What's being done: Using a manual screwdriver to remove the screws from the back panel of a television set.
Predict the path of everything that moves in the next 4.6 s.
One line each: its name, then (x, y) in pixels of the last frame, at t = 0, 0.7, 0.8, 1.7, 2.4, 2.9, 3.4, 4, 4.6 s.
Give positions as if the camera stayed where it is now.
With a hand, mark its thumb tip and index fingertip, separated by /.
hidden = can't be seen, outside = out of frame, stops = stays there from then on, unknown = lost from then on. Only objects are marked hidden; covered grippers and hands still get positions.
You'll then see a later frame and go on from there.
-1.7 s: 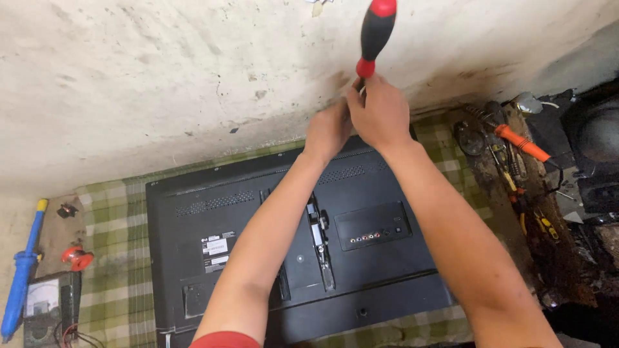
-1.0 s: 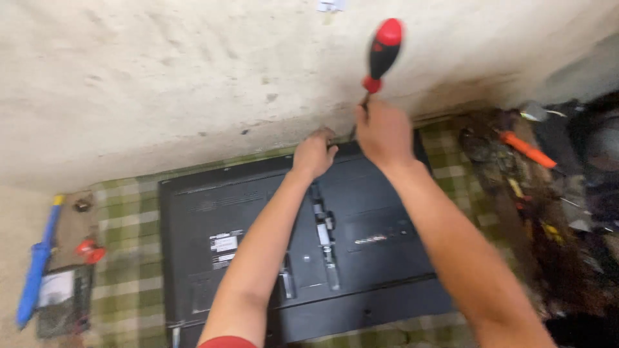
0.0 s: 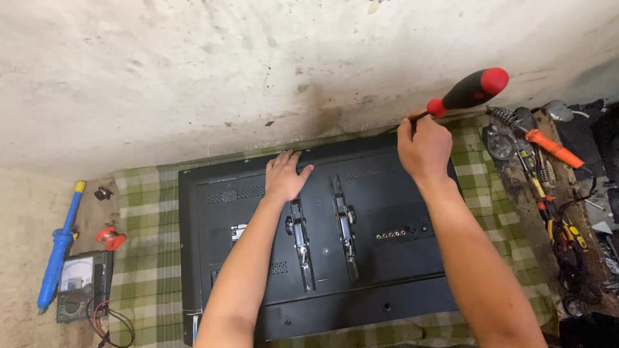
red and black long screwdriver: (435, 108) (420, 104) (378, 102) (486, 108) (547, 119) (527, 92) (513, 62) (503, 59) (517, 69)
left hand: (313, 164)/(299, 154) (314, 159)/(302, 141) (295, 152)/(294, 144) (112, 217)/(107, 217) (402, 143)/(396, 142) (489, 116)/(493, 102) (485, 101)/(478, 109) (482, 97)/(476, 91) (443, 121)/(437, 111)
right hand: (409, 123)/(407, 125) (369, 123)/(365, 123) (332, 123)/(327, 127) (421, 117)/(416, 120) (504, 123)/(502, 122) (502, 107)/(496, 110) (491, 77)/(494, 95) (481, 79)/(488, 83) (489, 84)/(488, 94)

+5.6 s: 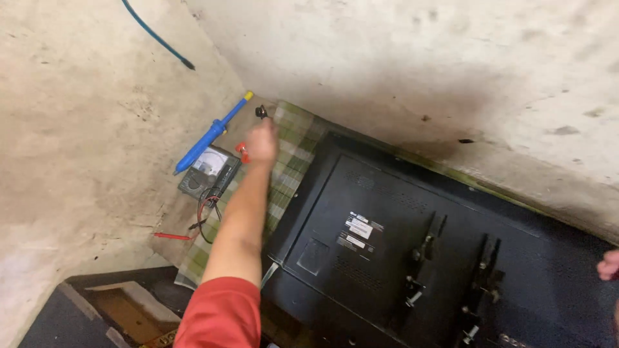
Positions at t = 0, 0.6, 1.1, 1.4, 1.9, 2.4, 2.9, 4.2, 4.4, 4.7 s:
left hand: (276, 130)/(275, 131) (293, 119)/(284, 116) (618, 334)/outside outside outside outside outside outside (507, 198)/(490, 189) (280, 132)/(274, 133)

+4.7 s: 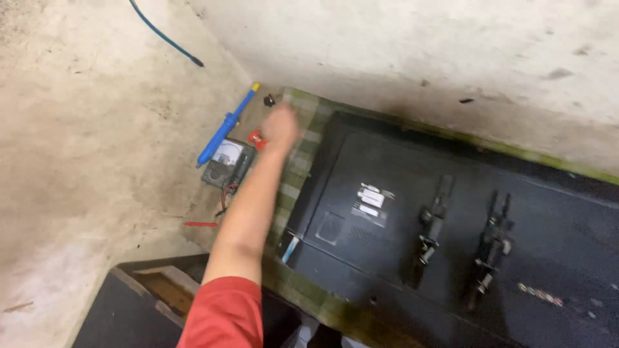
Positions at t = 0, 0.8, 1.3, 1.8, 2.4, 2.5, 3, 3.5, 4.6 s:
red and black long screwdriver: outside outside outside outside outside outside outside outside (574, 247)
left hand: (292, 116)/(287, 118) (372, 110)/(364, 105) outside outside outside outside outside outside (274, 119)/(277, 120)

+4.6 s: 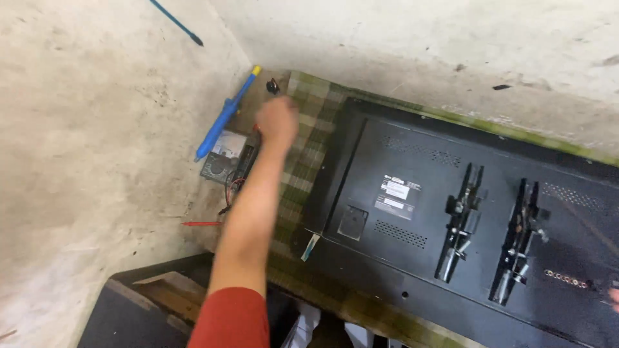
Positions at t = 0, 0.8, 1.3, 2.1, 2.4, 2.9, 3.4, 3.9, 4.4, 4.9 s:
red and black long screwdriver: (590, 230) (515, 285) (468, 280) (401, 193) (385, 194) (398, 196) (518, 241) outside outside outside
left hand: (289, 109)/(292, 110) (283, 183)/(282, 177) (311, 235)/(312, 222) (354, 222)/(357, 220) (354, 222)/(354, 219) (328, 221)/(326, 215) (311, 146)/(310, 140) (276, 123)/(276, 118) (398, 204)/(385, 185) (485, 232)/(465, 190)
right hand: (617, 271)/(609, 262) (404, 232)/(399, 235) (382, 241)/(378, 240) (354, 215)/(359, 210) (345, 216)/(347, 206) (358, 217)/(355, 212) (408, 194)/(406, 190) (506, 299)/(510, 290) (604, 265)/(591, 257) outside

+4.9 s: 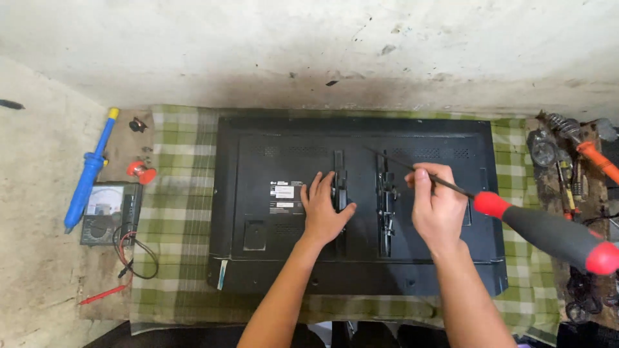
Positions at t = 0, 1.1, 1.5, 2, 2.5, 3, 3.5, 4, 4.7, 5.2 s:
red and black long screwdriver: (484, 201) (440, 131) (439, 120) (429, 110) (387, 92) (378, 111) (378, 108) (385, 108) (394, 111) (399, 122)
left hand: (355, 205)/(333, 175) (354, 207)/(333, 183) (354, 208)/(332, 183) (355, 207)/(332, 182) (360, 158)/(347, 159) (357, 154)/(353, 154) (364, 187)/(329, 168) (350, 200)/(328, 184) stops
right hand: (425, 167)/(416, 168) (383, 148)/(378, 160) (384, 142)/(377, 152) (375, 141)/(372, 152) (358, 136)/(363, 141) (352, 139)/(357, 134) (347, 148)/(357, 133) (349, 147)/(355, 146) (359, 153)/(359, 142) (363, 160)/(358, 156)

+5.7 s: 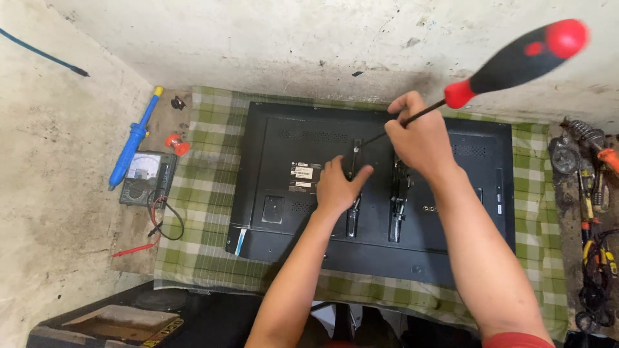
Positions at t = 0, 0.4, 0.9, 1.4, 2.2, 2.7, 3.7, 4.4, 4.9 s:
red and black long screwdriver: (456, 96) (510, 116) (414, 129) (348, 175) (309, 162) (304, 164) (359, 152) (314, 153) (485, 166)
blue desoldering pump with yellow tip: (135, 136) (135, 136) (135, 136) (135, 136) (135, 136) (135, 136) (412, 143) (540, 200) (540, 200)
analog multimeter with test leads: (148, 179) (148, 179) (148, 179) (148, 179) (138, 195) (122, 215) (141, 213) stops
small silver screw: (356, 149) (336, 143) (307, 154) hidden hidden hidden hidden hidden hidden
left hand: (372, 166)/(341, 159) (323, 147)/(333, 143) (299, 155)/(303, 151) (195, 137)/(193, 129) (174, 184)/(147, 166) (158, 180)/(127, 166) (413, 218)/(409, 187) (321, 208)/(315, 209) (353, 225)/(352, 210)
right hand: (398, 128)/(393, 116) (404, 128)/(394, 113) (332, 142)/(328, 132) (303, 146)/(296, 165) (317, 201)/(323, 205) (312, 202)/(318, 204) (412, 191)/(420, 167) (457, 212)/(459, 205) (401, 197)/(396, 198)

